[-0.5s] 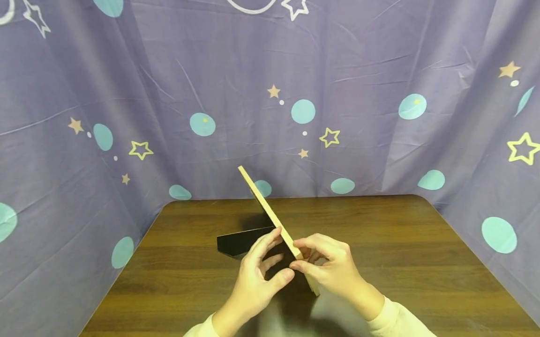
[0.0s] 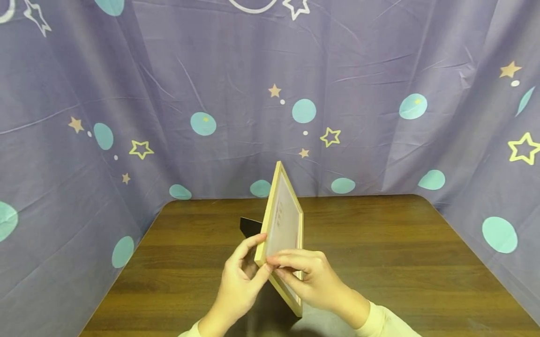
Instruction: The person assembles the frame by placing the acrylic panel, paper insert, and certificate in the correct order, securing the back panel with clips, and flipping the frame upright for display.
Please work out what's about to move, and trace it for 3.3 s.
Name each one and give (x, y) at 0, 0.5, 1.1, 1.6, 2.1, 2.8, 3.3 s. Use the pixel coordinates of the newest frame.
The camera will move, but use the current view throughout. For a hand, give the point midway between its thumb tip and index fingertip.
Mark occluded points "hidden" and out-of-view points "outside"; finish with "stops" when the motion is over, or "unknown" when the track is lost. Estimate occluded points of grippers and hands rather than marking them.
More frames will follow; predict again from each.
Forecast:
wooden picture frame with certificate: (283, 232) (285, 243) (298, 251) (300, 252) (299, 251) (302, 238) (300, 222)
left hand: (264, 250) (248, 251) (248, 245) (233, 234) (224, 242) (230, 211) (236, 192)
right hand: (266, 268) (298, 241) (292, 232) (331, 195) (347, 202) (356, 209) (351, 197)

